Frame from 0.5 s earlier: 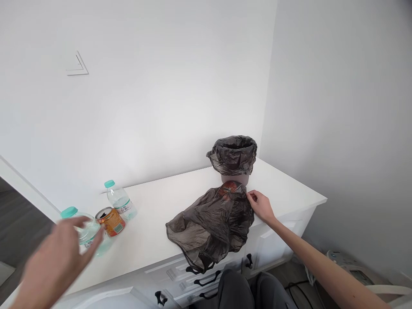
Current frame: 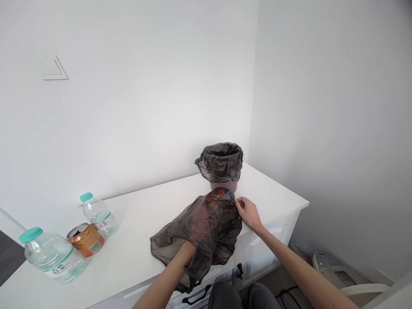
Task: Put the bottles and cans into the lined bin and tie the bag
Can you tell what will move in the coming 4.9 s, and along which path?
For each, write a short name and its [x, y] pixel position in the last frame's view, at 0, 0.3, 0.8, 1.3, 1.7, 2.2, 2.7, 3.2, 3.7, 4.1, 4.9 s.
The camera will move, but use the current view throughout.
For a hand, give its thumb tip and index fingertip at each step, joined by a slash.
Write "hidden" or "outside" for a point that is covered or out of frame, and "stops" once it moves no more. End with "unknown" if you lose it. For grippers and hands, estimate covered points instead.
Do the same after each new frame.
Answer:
orange soda can: [220, 196] [195, 214] [127, 265] [101, 270] [94, 258] [93, 250] stops
loose translucent black plastic bag: [201, 233] [200, 232] [204, 236] [203, 238] [203, 239] [197, 242] [193, 250] [187, 249] [166, 221] [177, 218] [174, 247]
right hand: [235, 199]/[235, 205] [235, 198]/[235, 204] [235, 203]/[235, 208] [236, 205]/[236, 210] [235, 205]/[236, 209] [236, 230]/[231, 215] [226, 267]/[212, 247] [210, 267]/[210, 240] [226, 213]/[214, 190] [235, 269]/[204, 253] [185, 248]/[175, 240]

